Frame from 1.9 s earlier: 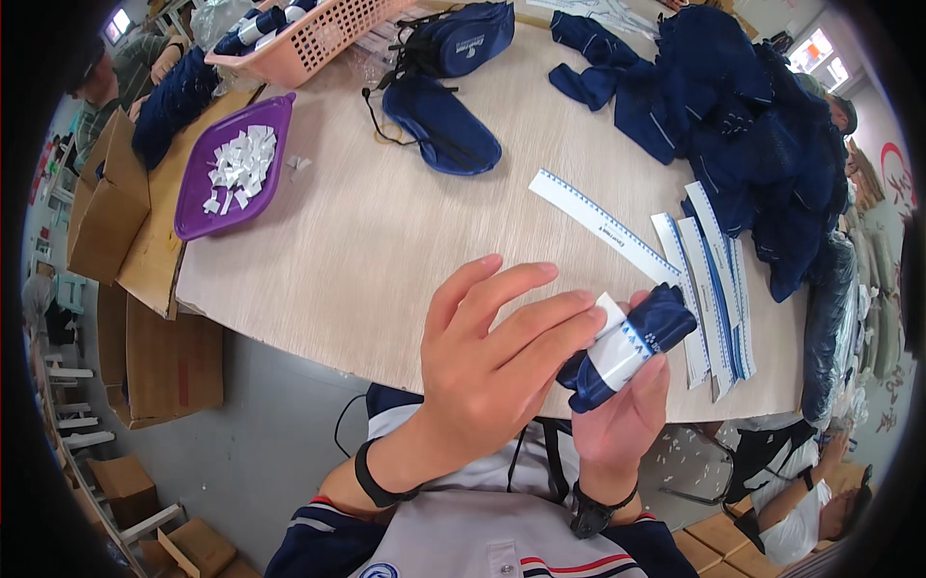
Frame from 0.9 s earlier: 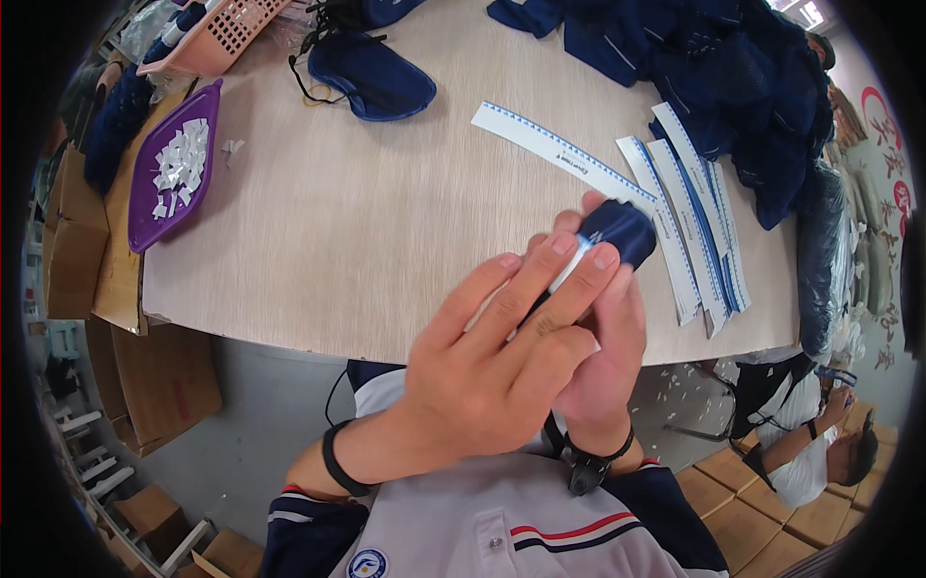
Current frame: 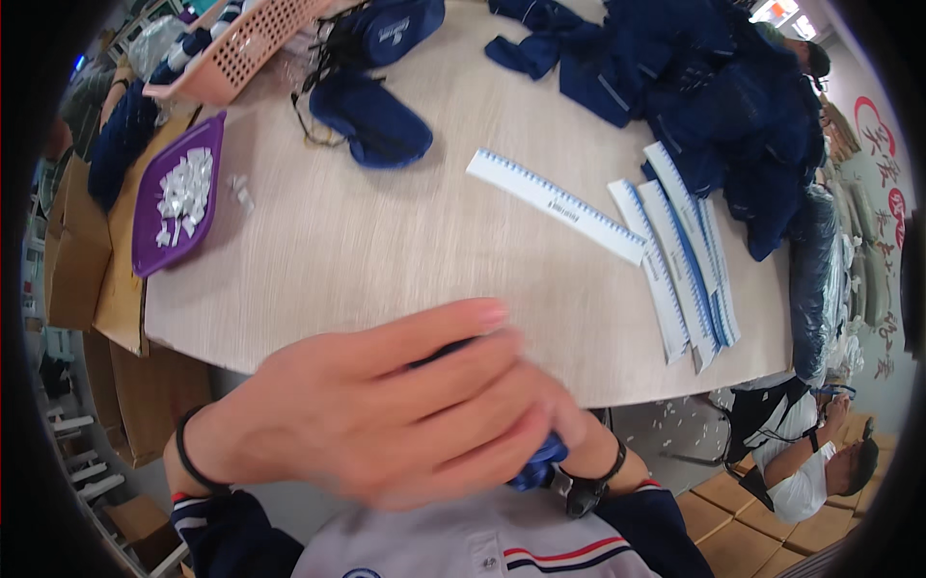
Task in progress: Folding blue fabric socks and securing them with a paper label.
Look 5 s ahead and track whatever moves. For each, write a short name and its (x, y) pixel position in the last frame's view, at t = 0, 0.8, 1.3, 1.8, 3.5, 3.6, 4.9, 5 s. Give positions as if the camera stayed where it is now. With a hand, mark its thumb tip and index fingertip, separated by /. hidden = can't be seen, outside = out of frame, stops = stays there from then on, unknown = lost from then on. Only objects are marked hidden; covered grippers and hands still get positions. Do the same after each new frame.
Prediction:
navy blue sock: (596, 75) (596, 75) (637, 48) (546, 297) (511, 303) (511, 303) hidden hidden
navy blue sock: hidden hidden hidden hidden (608, 15) (547, 64) (548, 283) (550, 285)
left hand: (474, 409)/(526, 400) (142, 214)/(147, 154) (142, 393)/(124, 348) (334, 434)/(337, 423) (522, 292)/(422, 90) (553, 273)/(404, 12) (473, 363)/(481, 348) (478, 374)/(491, 359)
right hand: (496, 347)/(429, 344) (617, 97)/(620, 90) (650, 67)/(668, 68) (654, 195)/(627, 199) unknown

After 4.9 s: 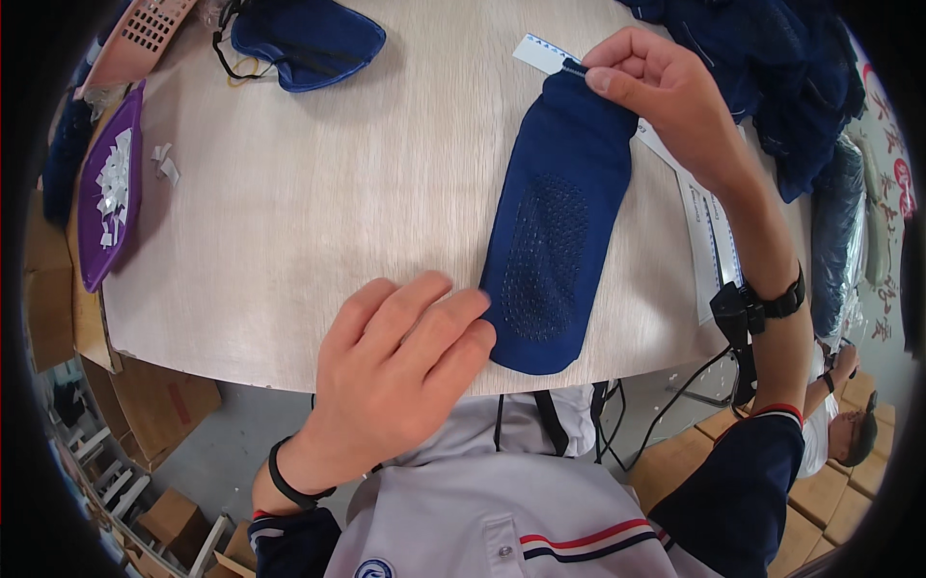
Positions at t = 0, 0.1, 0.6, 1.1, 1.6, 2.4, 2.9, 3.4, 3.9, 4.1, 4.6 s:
navy blue sock: (556, 224) (558, 225) (569, 250) (588, 253) (571, 246) (553, 281) (591, 334) (542, 89) stops
navy satin eye mask: (310, 40) (310, 40) (310, 40) (310, 40) (310, 40) (310, 40) (310, 40) (310, 40) (310, 40) (310, 40) (394, 155)
left hand: (462, 343)/(470, 324) (470, 357)/(485, 337) (517, 417)/(540, 393) (581, 318)/(582, 221) (566, 352)/(587, 235) (494, 412)/(496, 319) (381, 358)/(387, 325) (421, 259)/(472, 147) (562, 137)/(572, 49) (447, 63)/(473, 1) (322, 151)/(320, 109)
right hand: (591, 76)/(586, 72) (588, 78)/(583, 74) (554, 120)/(562, 105) (564, 132)/(556, 98) (591, 132)/(547, 87) (565, 377)/(569, 371) (645, 335)/(627, 269) (609, 166)/(592, 90) (655, 99)/(652, 40) (617, 33)/outside (443, 279)/(415, 215)

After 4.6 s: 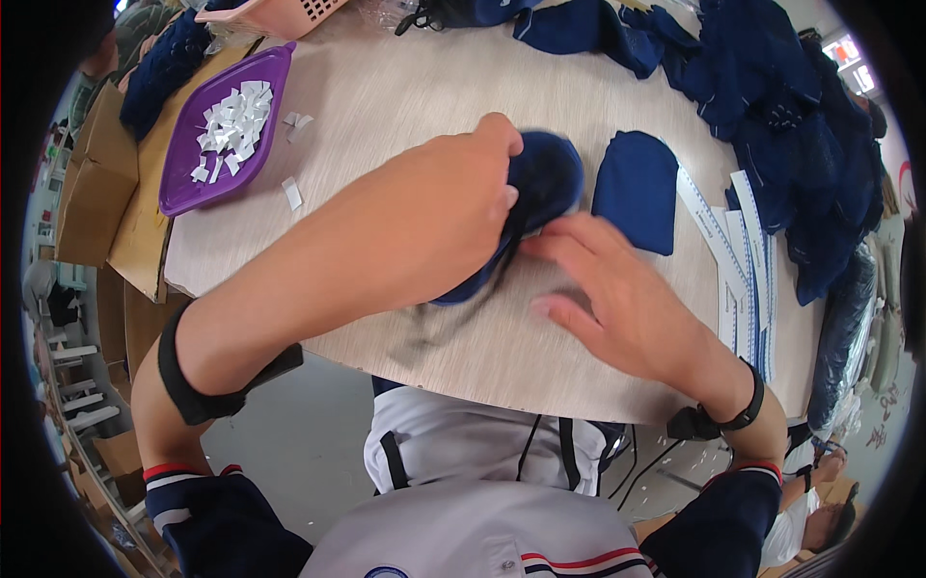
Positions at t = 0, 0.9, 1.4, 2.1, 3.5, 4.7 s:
navy blue sock: (637, 191) (637, 191) (637, 191) (637, 191) (637, 191) (556, 273)
navy satin eye mask: (521, 210) (532, 297) (536, 306) (564, 288) (548, 261) (548, 261)
left hand: (484, 192)/(484, 156) (487, 290)/(534, 223) (500, 269)/(565, 217) (534, 358)/(577, 214) (508, 386)/(579, 318) (515, 409)/(574, 340)
right hand: (544, 314)/(535, 262) (541, 269)/(557, 246) (554, 535)/(515, 490) (554, 432)/(582, 418) (633, 168)/(636, 120) (555, 242)/(548, 204)

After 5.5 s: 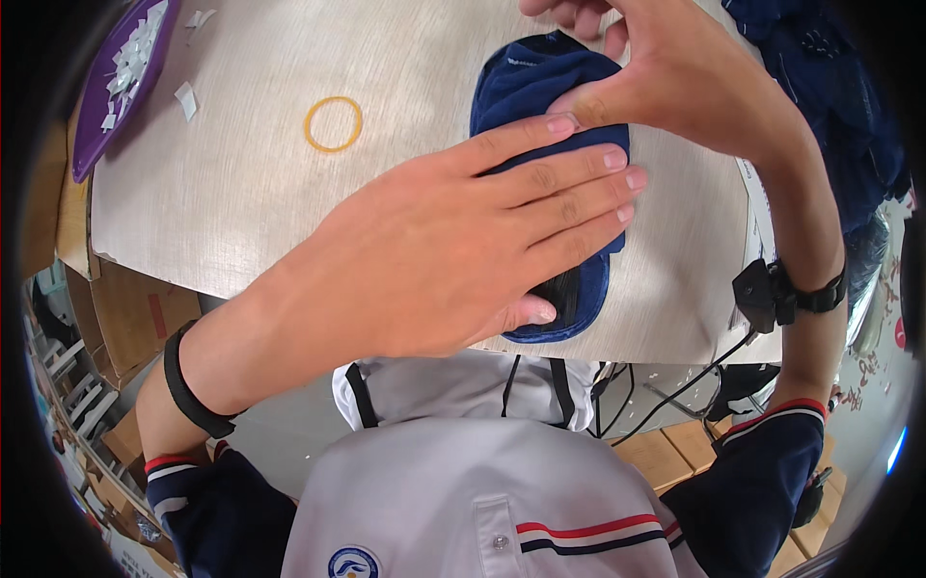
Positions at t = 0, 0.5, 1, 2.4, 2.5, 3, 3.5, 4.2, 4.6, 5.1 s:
navy blue sock: (543, 108) (550, 140) (539, 201) hidden hidden hidden hidden hidden hidden hidden
navy satin eye mask: (572, 289) (569, 286) (532, 305) (500, 205) (487, 187) (472, 280) (625, 324) (629, 294) (582, 341) (622, 279)
left hand: (524, 323)/(622, 216) (520, 345)/(606, 230) (474, 324)/(581, 266) (451, 323)/(526, 331) (451, 286)/(521, 288) (529, 278)/(565, 248) (564, 333)/(596, 314) (541, 297)/(609, 290) (528, 313)/(620, 272) (627, 303)/(612, 179)
right hand: (540, 60)/(557, 2) (601, 110)/(569, 66) (601, 227)/(561, 160) (576, 244)/(541, 219) (573, 250)/(535, 229) (506, 245)/(489, 197) (631, 332)/(645, 306) (609, 289)/(602, 261) (605, 355)/(612, 333) (743, 159)/(751, 139)

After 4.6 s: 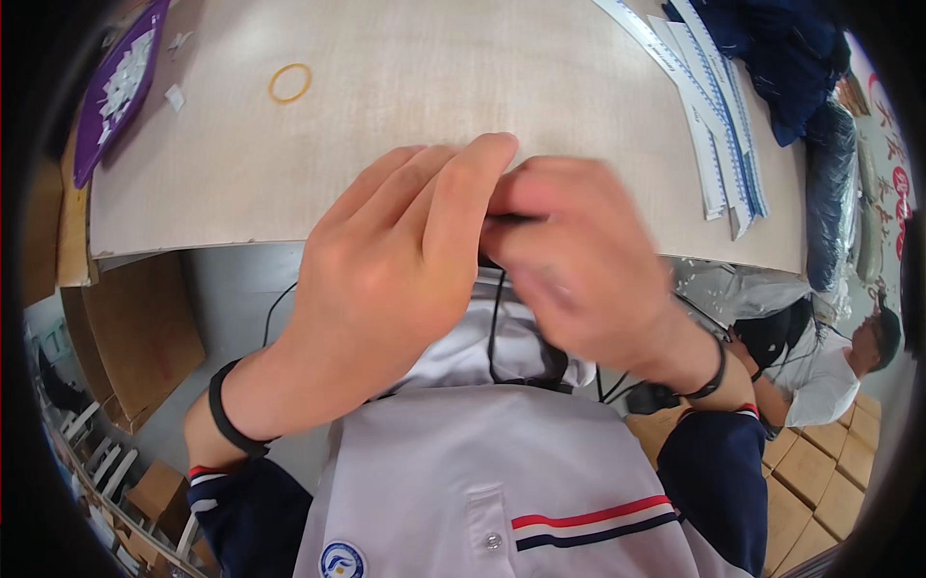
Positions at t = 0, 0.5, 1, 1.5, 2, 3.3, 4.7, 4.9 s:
navy satin eye mask: (499, 224) (477, 116) (473, 130) (483, 119) (534, 95) (714, 103) (668, 42) (678, 80)
white and blue paper label: (663, 61) (640, 41) (637, 44) (648, 79) (498, 148) (663, 149) (629, 145) (634, 158)
left hand: (445, 214)/(492, 129) (464, 114)/(468, 67) (467, 129)/(475, 72) (474, 112)/(489, 73) (481, 107)/(504, 69) (615, 73)/(606, 30) (539, 138)/(602, 56) (561, 160)/(640, 100)
right hand: (528, 235)/(518, 200) (661, 70)/(666, 52) (650, 70)/(657, 43) (679, 94)/(672, 80) (595, 107)/(580, 15) (630, 157)/(679, 41) (670, 118)/outside (695, 135)/(609, 8)

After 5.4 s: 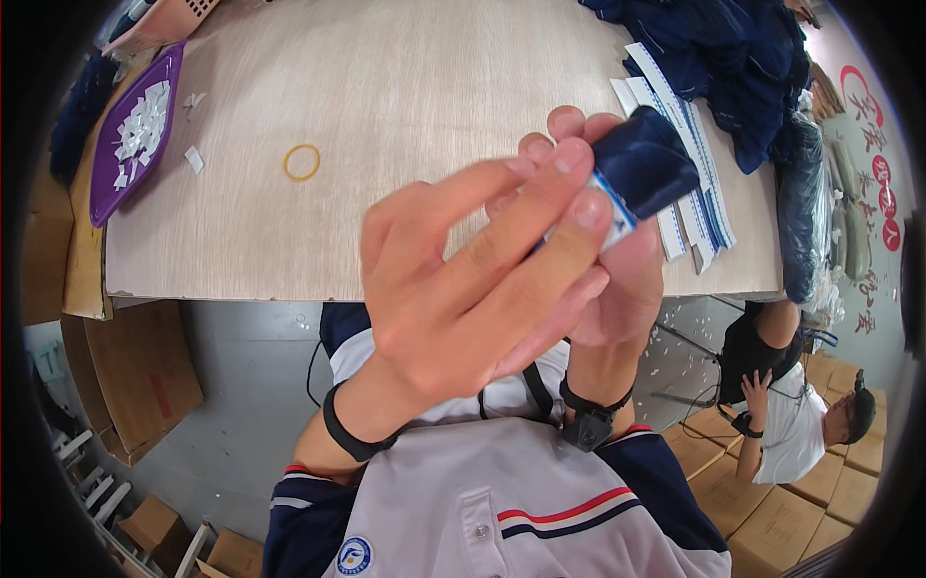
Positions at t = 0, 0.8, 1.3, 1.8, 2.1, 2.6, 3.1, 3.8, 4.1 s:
navy satin eye mask: (629, 176) (597, 207) (584, 164) (624, 184) (564, 194) outside hidden hidden hidden
white and blue paper label: (611, 217) (571, 210) (567, 193) (624, 191) (567, 210) hidden hidden hidden hidden
small white backing paper scrap: hidden hidden (574, 280) (369, 240) (191, 122) hidden hidden hidden hidden
left hand: (544, 250)/(578, 200) (496, 186)/(522, 159) (531, 256)/(526, 262) (327, 224)/(343, 230) (197, 136)/(198, 68) (222, 10)/outside unknown
right hand: (641, 242)/(567, 113) (620, 234)/(611, 142) (608, 199)/(565, 116) (707, 170)/(640, 107) (622, 136)/(540, 148) (529, 254)/(425, 256) outside outside unknown

